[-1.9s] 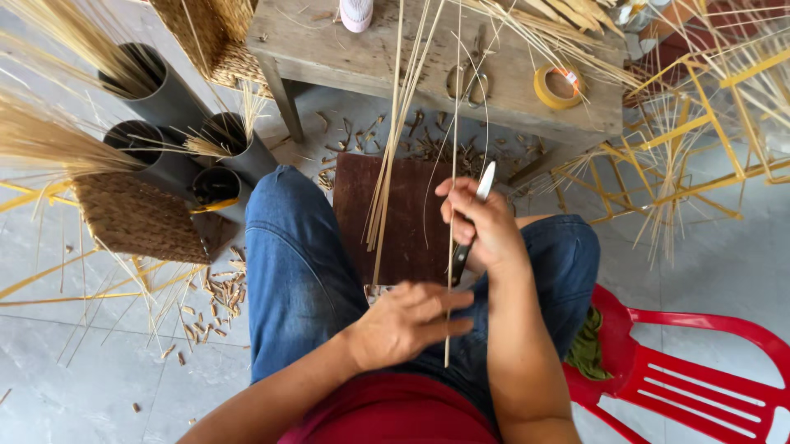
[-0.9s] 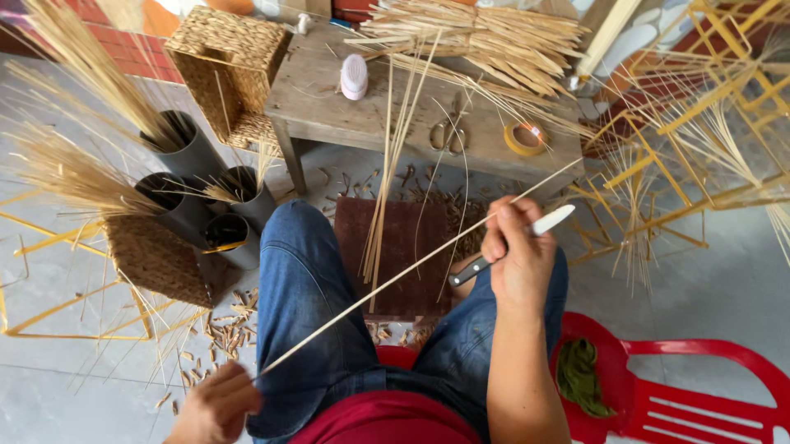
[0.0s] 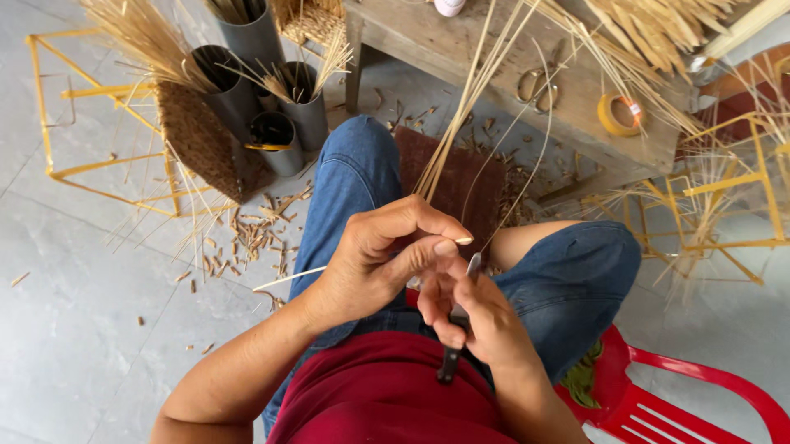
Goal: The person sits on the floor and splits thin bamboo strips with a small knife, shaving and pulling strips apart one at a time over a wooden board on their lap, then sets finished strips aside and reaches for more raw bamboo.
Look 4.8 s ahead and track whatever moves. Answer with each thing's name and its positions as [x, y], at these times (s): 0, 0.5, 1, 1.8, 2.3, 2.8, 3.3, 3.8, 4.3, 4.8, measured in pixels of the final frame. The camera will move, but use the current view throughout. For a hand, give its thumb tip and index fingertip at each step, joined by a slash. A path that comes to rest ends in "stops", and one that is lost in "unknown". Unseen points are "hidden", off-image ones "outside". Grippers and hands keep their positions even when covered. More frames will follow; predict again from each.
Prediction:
small black-handled knife: [460, 316] [473, 315] [475, 320] [480, 330] [475, 333] stops
long thin bamboo strip: [352, 261] [343, 251] [353, 247] [349, 243] [344, 249] [337, 251] [347, 271] [341, 256] stops
left hand: [448, 247]/[459, 238] [431, 269]/[441, 260] [439, 277]/[448, 265] [448, 290]/[452, 276] [446, 294]/[449, 282] [445, 290]/[444, 280] [445, 300]/[449, 288] stops
right hand: [467, 279]/[426, 283] [493, 316]/[473, 249] [492, 307]/[461, 266] [503, 323]/[473, 286] [496, 325]/[468, 293] [492, 321]/[467, 291] [497, 321]/[471, 293] [499, 323]/[467, 286] [495, 322]/[464, 286] [488, 325]/[465, 297]

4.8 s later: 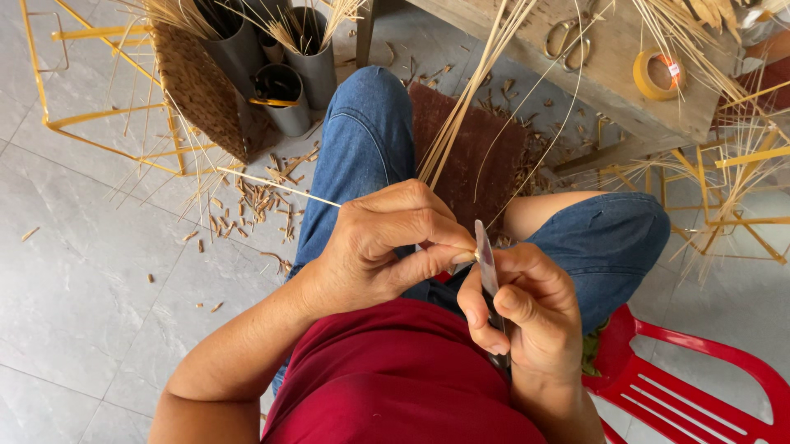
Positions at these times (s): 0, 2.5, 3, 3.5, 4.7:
small black-handled knife: [491, 297] hidden hidden [673, 418] [579, 302]
long thin bamboo strip: [347, 208] [369, 265] [374, 265] [378, 290] [494, 274]
left hand: [464, 260]/[468, 245] [406, 438]/[397, 434] [414, 432]/[411, 425] [467, 415]/[474, 378] [413, 248]/[408, 232]

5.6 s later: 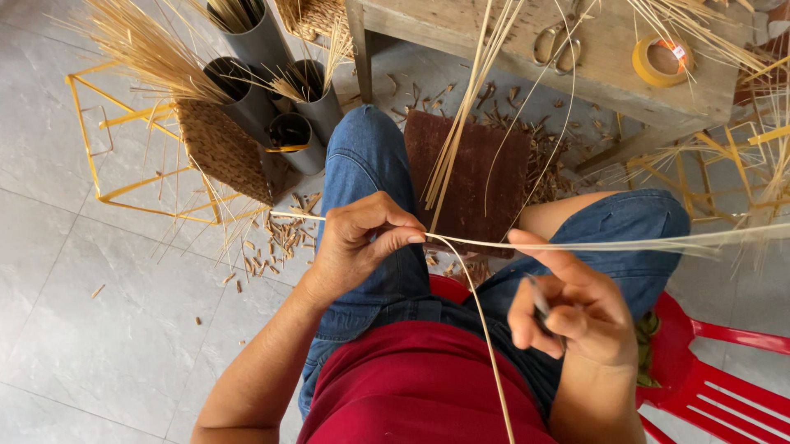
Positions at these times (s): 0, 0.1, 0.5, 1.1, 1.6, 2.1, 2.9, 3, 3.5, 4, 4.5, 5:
small black-handled knife: [544, 314] [517, 303] [513, 266] [523, 231] [471, 241] [489, 205] [455, 207] [462, 200] [463, 167] [437, 178] [498, 184] [482, 187]
long thin bamboo strip: [467, 269] [468, 267] [492, 259] [455, 277] [479, 281] [461, 274] [464, 267] [470, 266] [441, 269] [513, 237] [663, 170] [532, 31]
thin bamboo sliver: [605, 245] [608, 254] [597, 198] [560, 175] [557, 184] [524, 154] [531, 143] [517, 139] [492, 124] [559, 90] [697, 68] [539, 19]
left hand: [418, 240]/[415, 230] [422, 242]/[420, 232] [398, 232]/[397, 221] [409, 207]/[408, 199] [392, 206]/[393, 200] [391, 184]/[391, 181] [381, 182]/[384, 176] [371, 180]/[374, 175] [372, 153]/[374, 147] [406, 143]/[407, 140] [479, 135]/[488, 108] [483, 101]/[484, 103]
right hand: [554, 306]/[517, 234] [512, 291]/[487, 233] [522, 257]/[490, 228] [532, 221]/[503, 187] [474, 226]/[450, 202] [493, 189]/[471, 166] [453, 188]/[431, 163] [459, 182]/[436, 159] [464, 147]/[442, 126] [436, 160]/[417, 137] [490, 150]/[474, 138] [470, 162]/[456, 149]

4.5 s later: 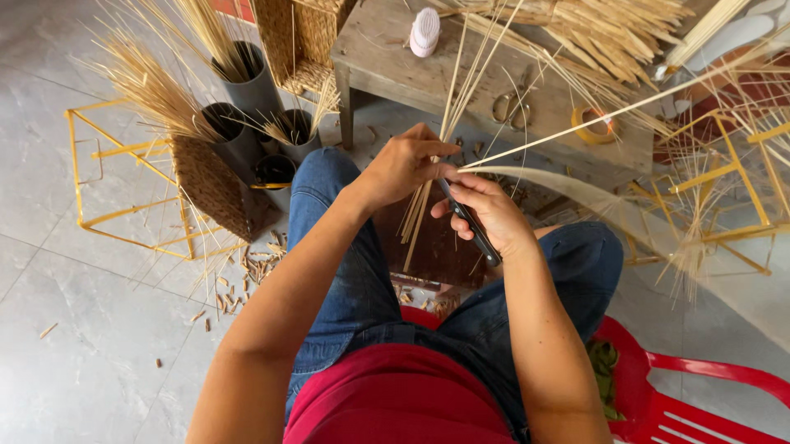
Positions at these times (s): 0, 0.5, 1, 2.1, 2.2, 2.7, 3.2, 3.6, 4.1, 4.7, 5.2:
small black-handled knife: [464, 215] [451, 219] [431, 238] [478, 208] [479, 201] [460, 208] [494, 305] [506, 244] [494, 160] [503, 169] [492, 171]
long thin bamboo strip: [592, 203] [487, 95] [416, 93] [429, 140] [426, 140] [420, 138] [410, 175] [446, 155] [453, 123] [449, 97] [438, 94]
thin bamboo sliver: [592, 121] [489, 86] [427, 87] [495, 133] [498, 129] [483, 72] stops
left hand: [447, 172]/[454, 151] [451, 147]/[451, 148] [417, 111]/[422, 117] [434, 151]/[437, 147] [432, 150]/[434, 145] [428, 154]/[428, 153] [386, 103]/[389, 107] [455, 230]/[482, 217] [489, 185]/[506, 170] [490, 137]/[487, 123] [486, 136]/[482, 120]
right hand: [457, 185]/[443, 176] [441, 198]/[428, 187] [421, 224]/[410, 218] [461, 186]/[460, 183] [464, 179]/[463, 176] [449, 194]/[439, 194] [469, 303]/[464, 308] [491, 235]/[484, 246] [487, 144]/[469, 152] [515, 153]/[503, 125] [501, 157]/[495, 130]

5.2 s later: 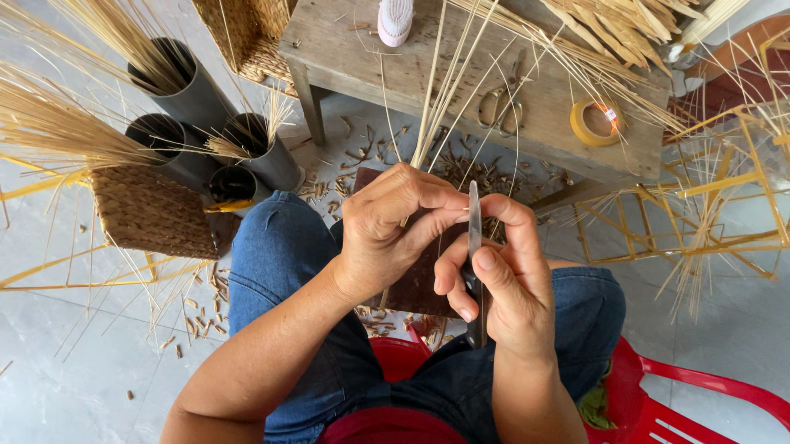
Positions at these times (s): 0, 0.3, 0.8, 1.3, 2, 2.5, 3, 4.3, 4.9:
long thin bamboo strip: [400, 160] [397, 162] [401, 163] [397, 164] [388, 171] [381, 188] [379, 195] [376, 197] [414, 220]
left hand: [467, 215]/[460, 199] [463, 219]/[459, 204] [465, 218]/[455, 208] [463, 223]/[460, 207] [458, 224]/[455, 208] [447, 223]/[468, 201] [445, 232]/[470, 208] [444, 230]/[460, 218] [437, 228]/[460, 211]
right hand: [487, 251]/[479, 202] [484, 253]/[477, 205] [484, 255]/[478, 204] [485, 257]/[477, 214] [481, 249]/[475, 214] [487, 251]/[474, 209] [485, 248]/[477, 223] [485, 235]/[476, 209] [485, 229]/[480, 210]

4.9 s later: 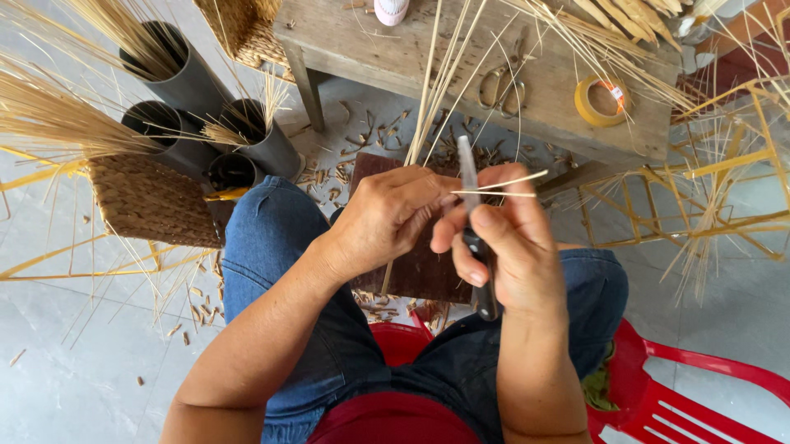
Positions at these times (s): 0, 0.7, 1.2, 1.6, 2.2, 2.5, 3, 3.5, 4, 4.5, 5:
small black-handled knife: [476, 227] [441, 243] [473, 241] [503, 229] [475, 238] [490, 232] [488, 228] [465, 235] [501, 214] [524, 204] [532, 209]
long thin bamboo strip: [413, 197] [510, 133] [516, 163] [514, 198] [498, 192] [484, 214] [460, 230] [440, 250] [412, 284] [395, 290] [366, 257]
left hand: [437, 206]/[460, 187] [410, 271]/[413, 282] [395, 294]/[397, 317] [365, 347]/[384, 356] [442, 245]/[449, 277] [411, 277]/[413, 310] [378, 305]/[382, 339] [424, 251]/[427, 282] [387, 298]/[387, 325] [362, 308]/[361, 338] [354, 263]/[368, 282]
right hand: [485, 205]/[481, 186] [429, 250]/[460, 223] [465, 235]/[468, 200] [497, 221]/[493, 204] [467, 236]/[467, 215] [483, 224]/[480, 212] [482, 218]/[482, 204] [458, 231]/[457, 218] [501, 200]/[498, 193] [524, 186]/[520, 180] [526, 182]/[508, 174]

